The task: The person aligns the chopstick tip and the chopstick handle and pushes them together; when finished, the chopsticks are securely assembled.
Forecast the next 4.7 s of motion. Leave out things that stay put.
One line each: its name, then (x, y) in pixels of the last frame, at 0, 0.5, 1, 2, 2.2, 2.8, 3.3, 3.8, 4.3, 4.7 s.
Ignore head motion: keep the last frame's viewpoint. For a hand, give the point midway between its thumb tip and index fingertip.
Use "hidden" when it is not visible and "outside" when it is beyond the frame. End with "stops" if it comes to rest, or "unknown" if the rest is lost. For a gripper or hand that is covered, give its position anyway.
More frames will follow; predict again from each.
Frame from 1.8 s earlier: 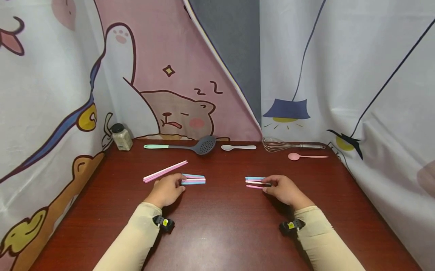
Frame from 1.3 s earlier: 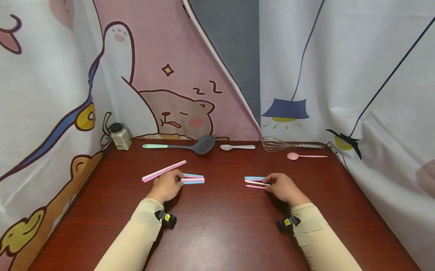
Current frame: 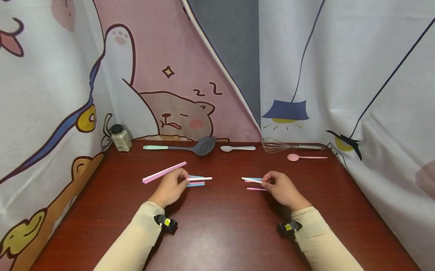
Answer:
white chopstick handle: (199, 179) (210, 181) (213, 183) (212, 180) (213, 182) (208, 179) (175, 164) (161, 165) (155, 168) (157, 173)
white chopstick tip: (253, 180) (242, 180) (239, 183) (238, 181) (237, 182) (235, 180) (198, 160) (182, 160) (176, 162) (177, 164)
left hand: (194, 180) (203, 182) (206, 183) (208, 181) (207, 182) (202, 178) (169, 167) (154, 168) (149, 171) (150, 176)
right hand: (268, 184) (256, 182) (253, 184) (254, 182) (254, 182) (253, 182) (259, 178) (259, 179) (264, 182) (269, 183)

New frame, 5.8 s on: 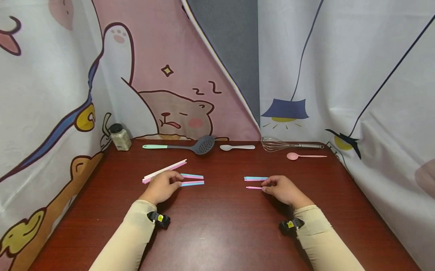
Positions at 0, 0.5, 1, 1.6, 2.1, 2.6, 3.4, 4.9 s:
pink chopstick handle: (193, 181) (193, 182) (193, 185) (197, 181) (210, 182) (213, 184) (214, 183) (209, 179)
pink chopstick tip: (256, 187) (256, 189) (255, 195) (247, 184) (240, 183) (239, 184) (237, 184) (236, 180)
left hand: (186, 182) (187, 184) (187, 187) (192, 183) (203, 182) (207, 184) (208, 184) (202, 180)
right hand: (268, 189) (269, 194) (269, 198) (260, 186) (252, 185) (252, 185) (251, 186) (254, 182)

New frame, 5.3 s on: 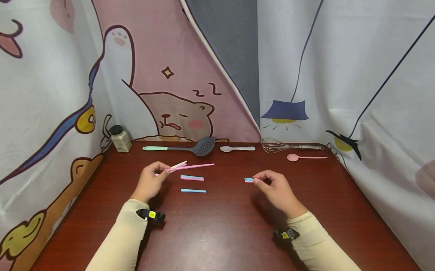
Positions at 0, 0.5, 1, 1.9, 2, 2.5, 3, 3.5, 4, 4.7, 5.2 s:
pink chopstick handle: (180, 169) (158, 166) (156, 170) stops
pink chopstick tip: (203, 165) (179, 159) (177, 163) stops
pink chopstick handle: (192, 179) (192, 179) (192, 179) (192, 179) (192, 179) (192, 179) (192, 180) (192, 183) (192, 184) (193, 184) (193, 189)
pink chopstick tip: (249, 182) (249, 182) (249, 182) (249, 182) (249, 182) (252, 183) (254, 188) (259, 193) (258, 197) (253, 195) (252, 194)
left hand: (174, 170) (153, 169) (151, 172) (182, 177) (185, 179) (187, 183) (186, 182) (183, 187) (183, 188) (189, 188) (188, 189)
right hand: (259, 180) (261, 180) (264, 179) (262, 187) (262, 186) (262, 187) (263, 189) (268, 196) (269, 199) (263, 198) (262, 196)

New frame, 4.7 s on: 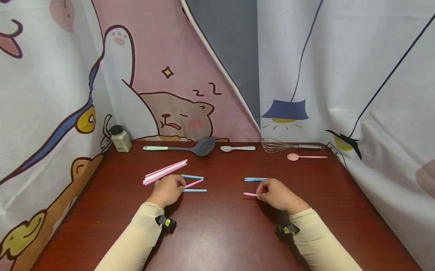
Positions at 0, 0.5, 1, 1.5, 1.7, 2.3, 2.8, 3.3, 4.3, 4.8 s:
pink chopstick handle: (194, 184) (193, 188) (194, 189) (197, 183) (205, 184) (215, 184) stops
pink chopstick tip: (253, 195) (252, 193) (252, 193) (249, 186) (246, 183) (241, 187) (241, 186) (241, 186) (239, 183) (239, 183)
left hand: (189, 187) (188, 189) (189, 190) (193, 184) (200, 183) (208, 183) stops
right hand: (263, 197) (262, 196) (262, 195) (259, 189) (256, 186) (248, 189) (249, 189) (248, 189) (252, 185) (251, 185)

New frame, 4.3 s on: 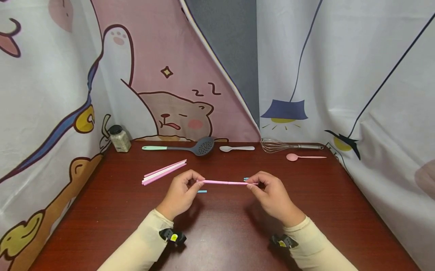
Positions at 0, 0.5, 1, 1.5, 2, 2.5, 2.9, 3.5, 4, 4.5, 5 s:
pink chopstick handle: (213, 182) (214, 182) (180, 168) (156, 166) (154, 168) stops
pink chopstick tip: (238, 183) (238, 183) (203, 166) (177, 159) stops
blue chopstick handle: (192, 177) (192, 177) (192, 177) (192, 177) (192, 177) (192, 177) (192, 177) (190, 180) (191, 182) (195, 189) (204, 182)
blue chopstick tip: (251, 180) (251, 180) (251, 180) (251, 180) (251, 180) (251, 180) (251, 180) (253, 187) (261, 196) (255, 196) (247, 185)
left hand: (209, 182) (208, 182) (175, 169) (149, 168) (148, 170) (150, 170) (180, 173) (188, 183) (189, 188) (190, 191) (200, 184)
right hand: (251, 185) (251, 185) (260, 178) (269, 180) (269, 181) (265, 184) (262, 185) (263, 189) (268, 196) (266, 199) (255, 186)

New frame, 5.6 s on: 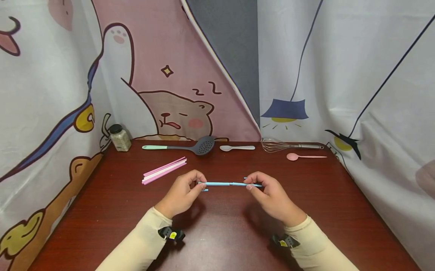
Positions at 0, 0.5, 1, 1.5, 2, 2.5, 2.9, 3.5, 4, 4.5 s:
blue chopstick handle: (217, 184) (217, 185) (213, 181) (213, 181) (181, 170) (173, 170) (168, 174) (162, 178) stops
blue chopstick tip: (243, 184) (242, 186) (240, 181) (239, 183) (205, 168) (196, 168) (191, 169) (182, 167) stops
blue chopstick tip: (246, 178) (246, 178) (246, 178) (246, 178) (246, 178) (246, 178) (246, 178) (246, 178) (257, 184) (260, 190)
left hand: (211, 185) (213, 188) (209, 182) (208, 181) (179, 171) (172, 171) (166, 176) (159, 182) (178, 181) (194, 192)
right hand: (250, 185) (250, 187) (253, 184) (251, 184) (262, 180) (264, 183) (265, 183) (263, 182) (264, 185) (269, 193)

